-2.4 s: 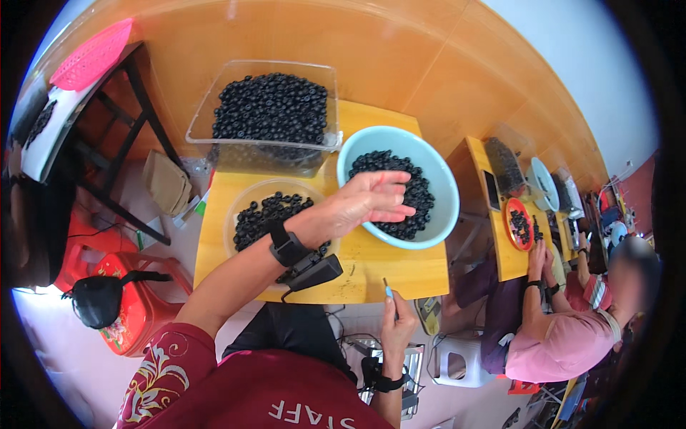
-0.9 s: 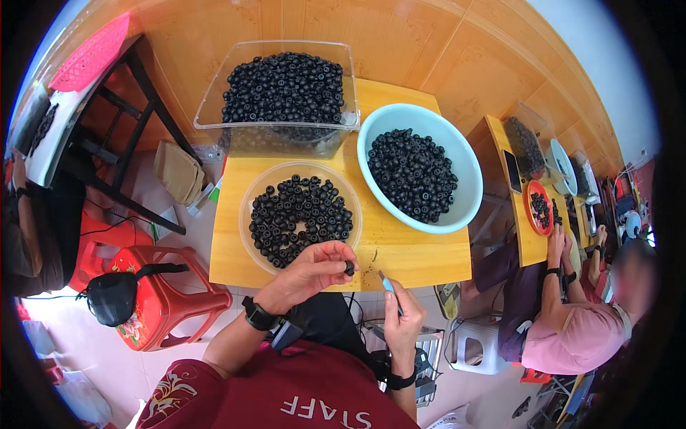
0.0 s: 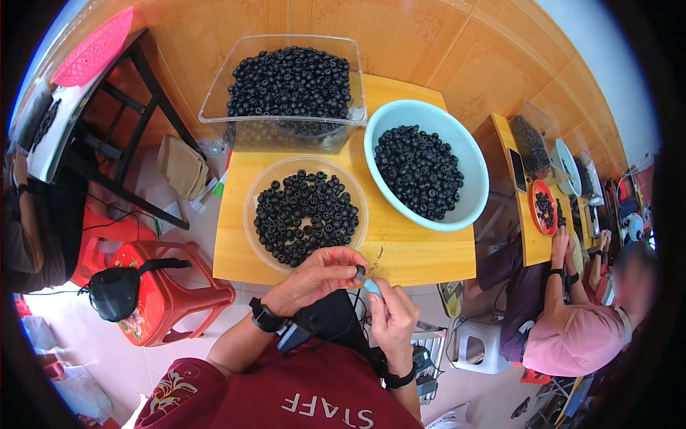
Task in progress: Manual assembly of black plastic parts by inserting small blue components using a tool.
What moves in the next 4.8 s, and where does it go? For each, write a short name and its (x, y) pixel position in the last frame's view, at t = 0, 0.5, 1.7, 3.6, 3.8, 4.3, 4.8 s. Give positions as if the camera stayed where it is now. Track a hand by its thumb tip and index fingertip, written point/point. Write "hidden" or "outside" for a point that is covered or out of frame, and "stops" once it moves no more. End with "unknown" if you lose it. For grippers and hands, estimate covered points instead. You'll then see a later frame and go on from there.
small blue-handled knife: (371, 286) (370, 284) (374, 291) (384, 286) (393, 281) (381, 284) (380, 283)
black plastic wheel: hidden hidden hidden hidden (353, 248) (374, 271) (372, 271)
left hand: (352, 271)/(362, 262) (352, 272)/(356, 263) (353, 276)/(353, 266) (320, 226)/(316, 213) (352, 250)/(355, 244) (366, 270)/(371, 261) (364, 269)/(367, 262)
right hand: (370, 294)/(375, 281) (372, 292)/(377, 280) (377, 296)/(380, 282) (388, 294)/(389, 284) (394, 289)/(396, 276) (380, 291)/(385, 279) (380, 291)/(386, 278)

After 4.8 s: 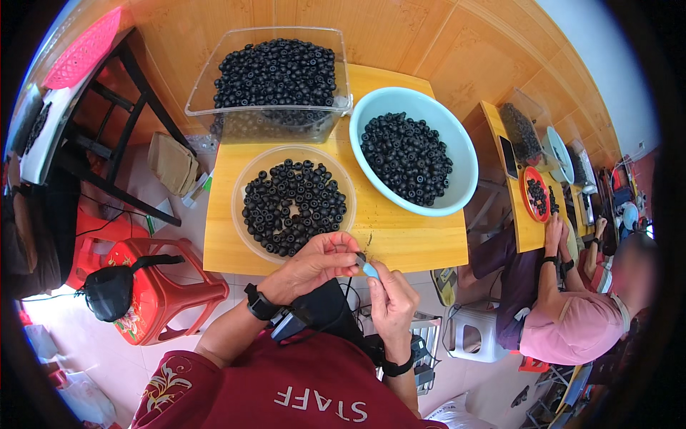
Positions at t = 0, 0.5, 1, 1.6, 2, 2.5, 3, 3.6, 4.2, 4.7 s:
small blue-handled knife: (370, 270) (371, 272) (385, 265) (369, 275) (383, 263) (413, 252) (413, 247) (415, 248) (412, 249) (383, 269)
black plastic wheel: hidden hidden hidden hidden hidden hidden hidden hidden (334, 207) (365, 256)
left hand: (352, 256)/(355, 249) (352, 258)/(353, 253) (348, 259)/(348, 253) (350, 260)/(352, 253) (350, 266)/(355, 258) (358, 244)/(366, 242) (430, 141)/(422, 121) (312, 215)/(316, 204) (332, 210)/(336, 203) (358, 256)/(365, 244)
right hand: (370, 278)/(375, 264) (371, 278)/(375, 264) (389, 272)/(390, 261) (373, 281)/(375, 266) (385, 270)/(387, 260) (414, 260)/(414, 253) (416, 254)/(415, 247) (417, 254)/(417, 248) (414, 256)/(416, 250) (384, 276)/(387, 264)

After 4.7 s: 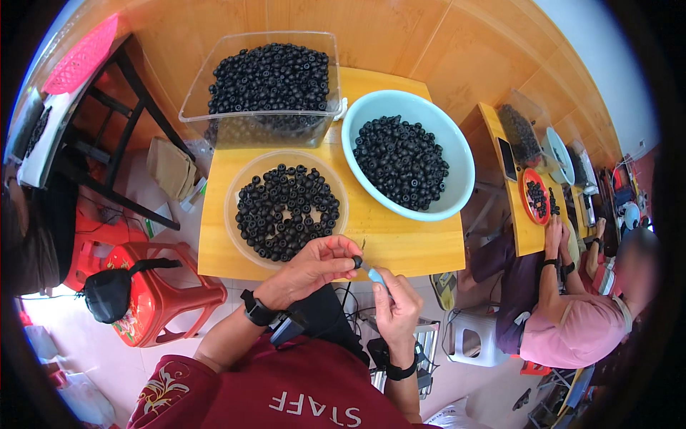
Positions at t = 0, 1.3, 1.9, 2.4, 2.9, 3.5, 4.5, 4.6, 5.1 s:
small blue-handled knife: (375, 276) (379, 260) (363, 281) (362, 280) (367, 266) (398, 257) stops
black plastic wheel: (357, 262) (354, 282) (349, 265) (349, 268) (347, 295) (356, 268) hidden hidden hidden
left hand: (349, 262)/(357, 250) (344, 272)/(346, 264) (341, 264)/(342, 256) (340, 267)/(342, 259) (339, 288)/(342, 280) (351, 267)/(363, 260) (346, 188)/(343, 184) (333, 198)/(330, 193) (321, 224)/(322, 215)
right hand: (377, 283)/(380, 270) (379, 274)/(380, 263) (364, 288)/(366, 274) (362, 288)/(366, 273) (369, 277)/(370, 266) (400, 265)/(403, 257) stops

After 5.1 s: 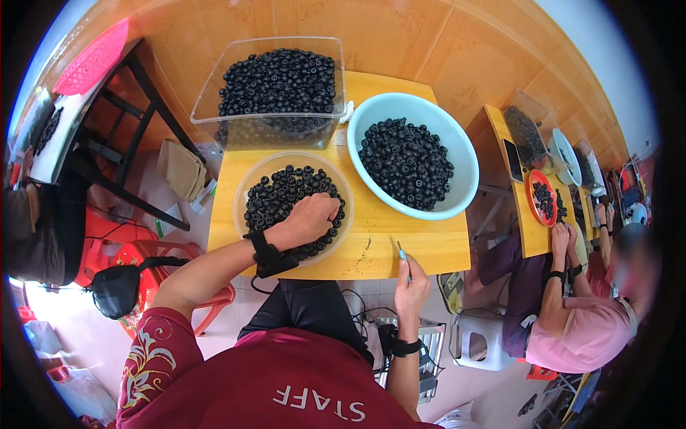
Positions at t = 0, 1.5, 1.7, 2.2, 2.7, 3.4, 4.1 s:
small blue-handled knife: (402, 255) (367, 280) (368, 279) (377, 266) (383, 270) (387, 283) (372, 284)
left hand: (328, 224)/(329, 214) (348, 262)/(357, 255) (349, 263)/(356, 257) (347, 271)/(351, 265) (344, 262)/(355, 252) (396, 171)/(396, 149) (334, 211)/(342, 200)
right hand: (404, 261)/(407, 254) (370, 287)/(373, 273) (368, 286)/(373, 274) (382, 273)/(383, 263) (385, 278)/(387, 268) (389, 290)/(391, 280) (374, 289)/(376, 279)

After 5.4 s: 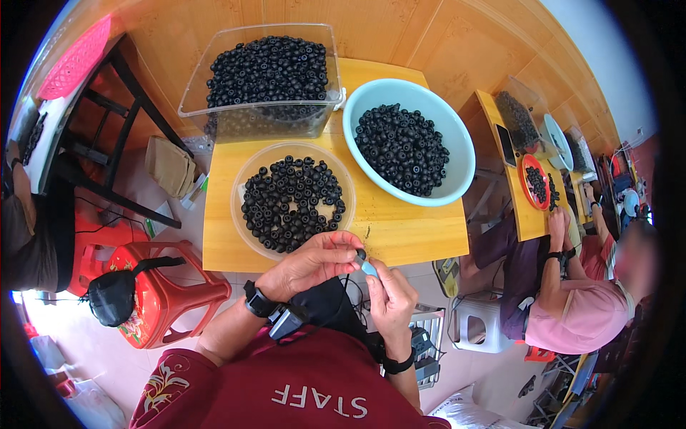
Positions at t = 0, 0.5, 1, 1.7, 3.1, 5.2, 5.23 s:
small blue-handled knife: (369, 269) (370, 270) (369, 269) (381, 259) (393, 248) (366, 268) (366, 268)
black plastic wheel: (360, 254) (361, 257) (359, 258) (352, 254) (358, 230) hidden hidden
left hand: (352, 254)/(360, 244) (353, 256)/(358, 248) (350, 257)/(354, 249) (343, 252)/(347, 245) (351, 229)/(354, 223) (348, 252)/(353, 245) (348, 253)/(352, 245)
right hand: (370, 277)/(374, 265) (371, 278)/(376, 265) (372, 275)/(374, 263) (383, 266)/(387, 256) (397, 254)/(398, 247) (367, 276)/(370, 265) (367, 276)/(370, 265)

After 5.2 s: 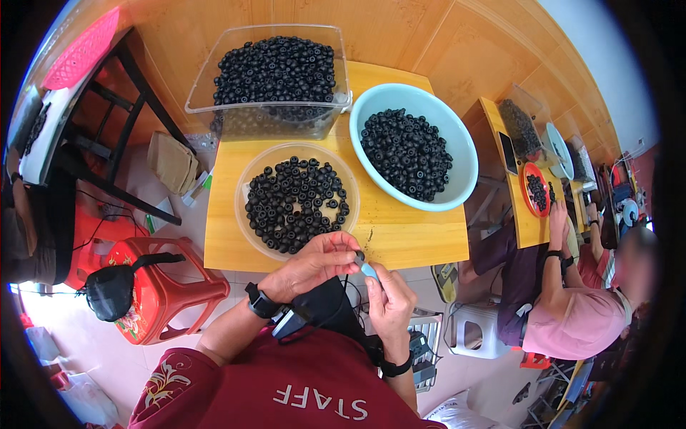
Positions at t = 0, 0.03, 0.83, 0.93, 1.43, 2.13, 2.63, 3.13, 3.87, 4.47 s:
small blue-handled knife: (369, 270) (369, 270) (369, 258) (384, 261) (370, 273) (381, 259) (401, 250) (401, 249) (401, 252) (375, 270)
black plastic wheel: (359, 256) (359, 256) (350, 261) (351, 271) (349, 257) (354, 273) (359, 223) hidden hidden hidden
black plastic wheel: hidden hidden hidden hidden hidden hidden hidden hidden (351, 209) (362, 253)
left hand: (351, 254)/(356, 247) (351, 254)/(356, 248) (345, 258)/(345, 252) (344, 263)/(345, 257) (342, 254)/(343, 248) (348, 269)/(351, 261) (364, 217)/(367, 216) (352, 192)/(349, 189) (347, 215)/(348, 205) (353, 254)/(360, 243)
right hand: (369, 278)/(373, 268) (369, 278)/(373, 268) (375, 267)/(377, 256) (386, 265)/(387, 254) (371, 280)/(374, 267) (385, 268)/(385, 257) (404, 257)/(407, 252) (403, 256)/(404, 249) (404, 259)/(403, 252) (377, 277)/(380, 264)

